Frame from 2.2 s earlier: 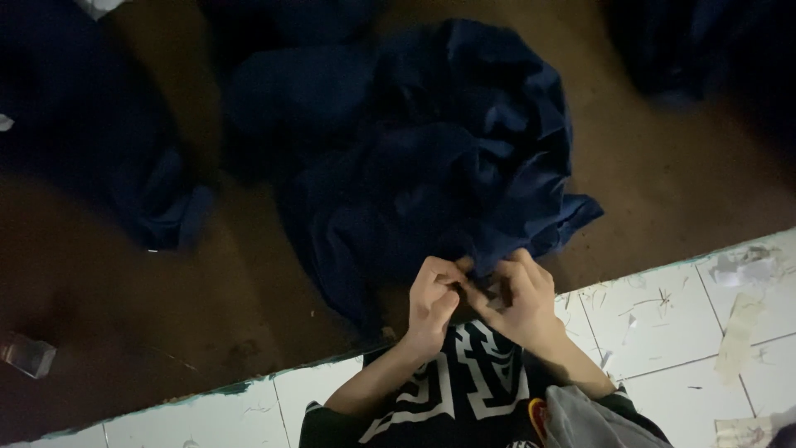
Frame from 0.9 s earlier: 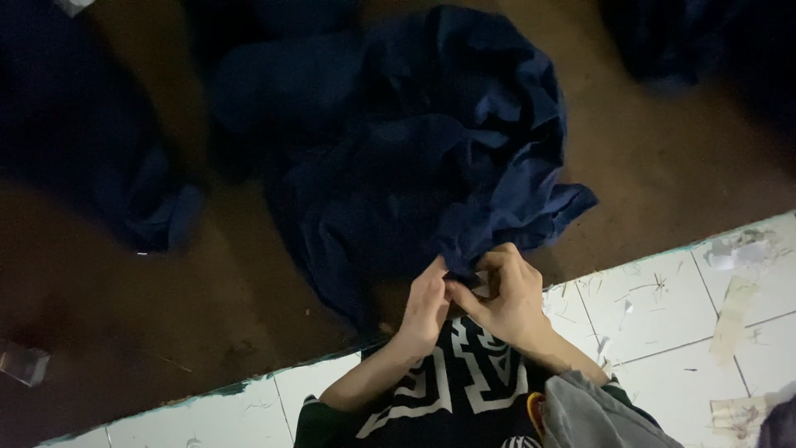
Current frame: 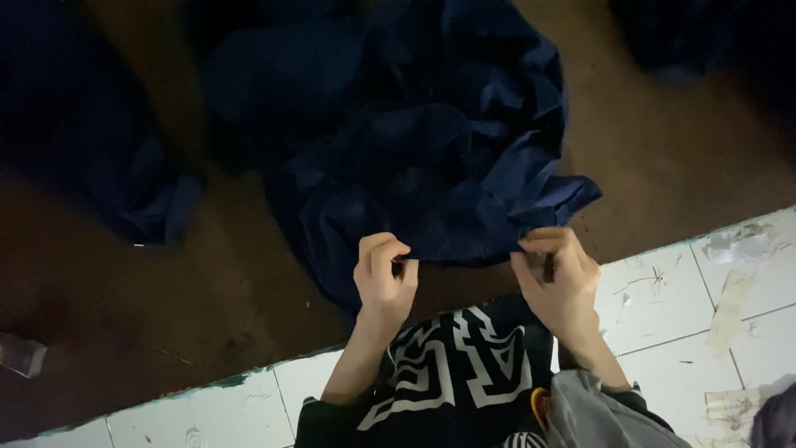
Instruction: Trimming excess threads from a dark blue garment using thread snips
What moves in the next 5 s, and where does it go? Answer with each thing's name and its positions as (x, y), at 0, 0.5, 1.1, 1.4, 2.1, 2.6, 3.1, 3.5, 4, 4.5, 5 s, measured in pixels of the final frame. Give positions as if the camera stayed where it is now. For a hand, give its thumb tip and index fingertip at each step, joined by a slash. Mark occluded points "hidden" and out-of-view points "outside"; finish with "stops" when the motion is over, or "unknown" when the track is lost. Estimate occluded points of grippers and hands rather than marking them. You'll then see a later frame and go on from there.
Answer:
yellow-handled thread snips: (547, 266) (569, 260) (547, 248) (555, 291) (573, 281) (587, 274) (581, 268) (568, 275) (553, 291) (538, 283) (539, 313)
left hand: (398, 244)/(408, 252) (419, 258)/(418, 251) (493, 274)/(487, 262) (482, 271)/(493, 265) (482, 275)/(486, 269) (475, 279)/(477, 274) (466, 278)/(468, 272) (462, 281)/(462, 272) (469, 260)/(471, 253) (486, 261)/(489, 258) (458, 276)/(457, 290)
right hand: (521, 248)/(525, 249) (534, 253)/(545, 248) (521, 246)/(523, 235) (508, 276)/(510, 256) (541, 259)/(548, 261) (566, 248)/(569, 257) (546, 259)/(563, 258) (533, 271)/(547, 262) (515, 283)/(521, 274) (519, 259)/(510, 258) (519, 285)/(518, 287)

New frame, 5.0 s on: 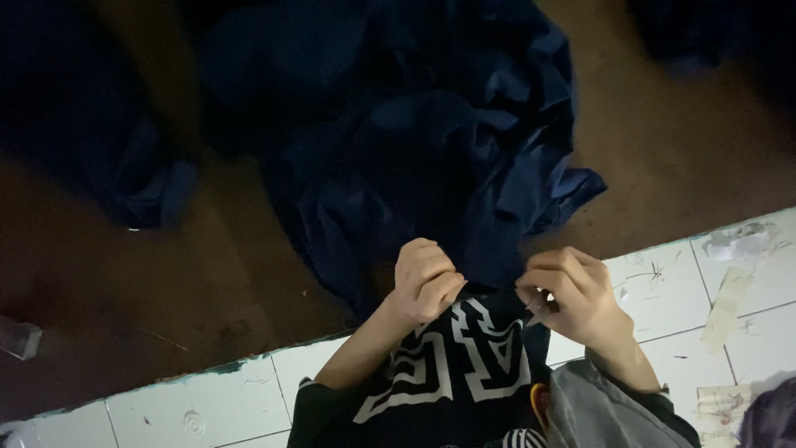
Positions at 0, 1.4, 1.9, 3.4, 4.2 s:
dark blue garment: (418, 137) (418, 136) (420, 134) (418, 132) (402, 120)
yellow-handled thread snips: (542, 306) (546, 304) (548, 289) (563, 253) (546, 220)
left hand: (461, 267)/(459, 281) (498, 278)/(499, 278) (413, 255)/(426, 262) (387, 229)/(387, 219) (312, 206)/(293, 186)
right hand: (522, 277)/(521, 279) (519, 283)/(514, 278) (522, 275)/(529, 273) (528, 253)/(533, 226) (514, 214)/(517, 184)

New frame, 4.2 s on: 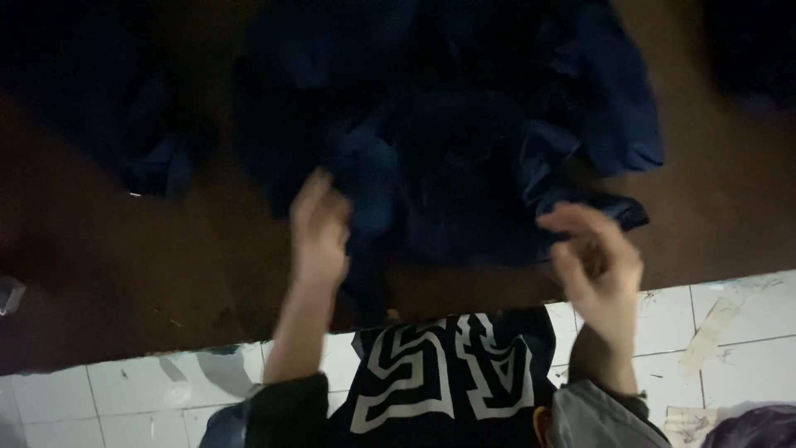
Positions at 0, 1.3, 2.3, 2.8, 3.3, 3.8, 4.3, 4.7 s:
dark blue garment: (448, 124) (469, 140) stops
yellow-handled thread snips: (592, 259) (525, 286) (504, 310) (487, 283) (509, 285) (478, 298) (620, 300) (488, 261)
left hand: (333, 200)/(314, 174) (478, 264)/(482, 261) (460, 250)/(468, 246) (459, 255)/(467, 256) (454, 259)/(461, 262) (466, 263)/(464, 264) (448, 248)/(445, 225) (432, 244)/(435, 236)
right hand: (556, 246)/(566, 215) (493, 262)/(498, 250) (483, 315)/(491, 285) (481, 289)/(489, 280) (486, 289)/(494, 270) (474, 282)/(474, 279) (594, 291)/(607, 284) (466, 263)/(464, 250)

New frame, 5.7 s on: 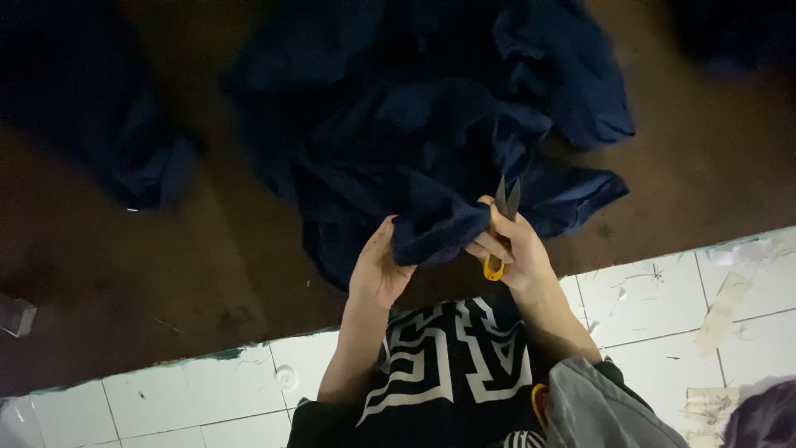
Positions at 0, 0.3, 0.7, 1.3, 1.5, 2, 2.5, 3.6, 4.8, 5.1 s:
yellow-handled thread snips: (500, 230) (495, 232) (511, 237) (505, 237) (506, 238) (495, 248) (493, 250) (499, 246) (473, 241) (476, 243)
left hand: (392, 226)/(399, 223) (395, 221)/(399, 219) (405, 232)/(408, 231) (394, 232)/(399, 228) (394, 229)/(397, 222) (397, 237)/(397, 238) (409, 232)/(418, 250) (406, 226)/(415, 248) (429, 301)/(422, 270) (437, 294)/(437, 270)
right hand: (483, 210)/(483, 210) (485, 210)/(476, 212) (485, 228)/(472, 211) (488, 220)/(478, 228) (492, 221)/(485, 232) (487, 231)/(478, 240) (479, 230)/(475, 244) (477, 231)/(469, 246) (451, 238)/(450, 244) (455, 239)/(457, 250)

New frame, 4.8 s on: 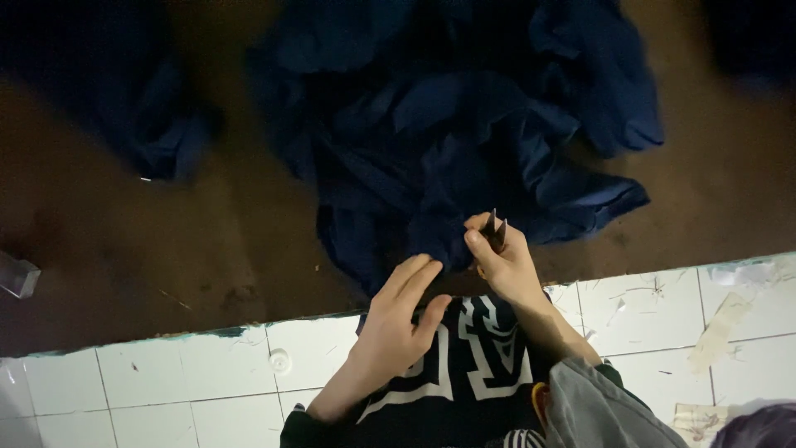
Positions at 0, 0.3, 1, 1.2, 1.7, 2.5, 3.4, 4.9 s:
yellow-handled thread snips: (491, 239) (494, 242) (488, 242) (494, 239) (509, 237) (472, 279) (484, 247) (522, 244)
left hand: (444, 295)/(439, 263) (452, 289)/(454, 265) (426, 269)/(429, 233) (426, 287)/(425, 236) (443, 333)/(433, 235) (424, 256)/(407, 239) (390, 215)/(413, 224) (449, 257)/(446, 220)
right hand: (469, 234)/(467, 241) (474, 235)/(474, 247) (464, 239)/(452, 237) (464, 239)/(462, 245) (478, 235)/(477, 230) (455, 264)/(449, 254) (464, 238)/(456, 247) (493, 236)/(493, 250)

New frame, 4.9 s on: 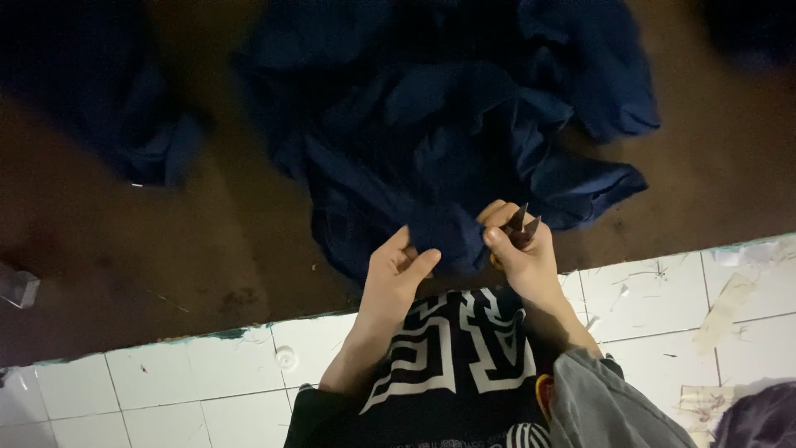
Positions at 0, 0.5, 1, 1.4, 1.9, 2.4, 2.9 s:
yellow-handled thread snips: (514, 234) (508, 237) (504, 239) (503, 239) (494, 247) (469, 248) (446, 308)
left hand: (441, 250)/(437, 213) (446, 252)/(440, 211) (456, 263)/(438, 214) (456, 259)/(432, 213) (456, 267)/(429, 214) (440, 289)/(433, 246) (342, 250)/(346, 266)
right hand: (484, 227)/(485, 241) (473, 234)/(478, 249) (468, 240)/(476, 245) (466, 244)/(474, 247) (462, 250)/(467, 245) (443, 258)/(427, 239) (415, 302)/(433, 300)

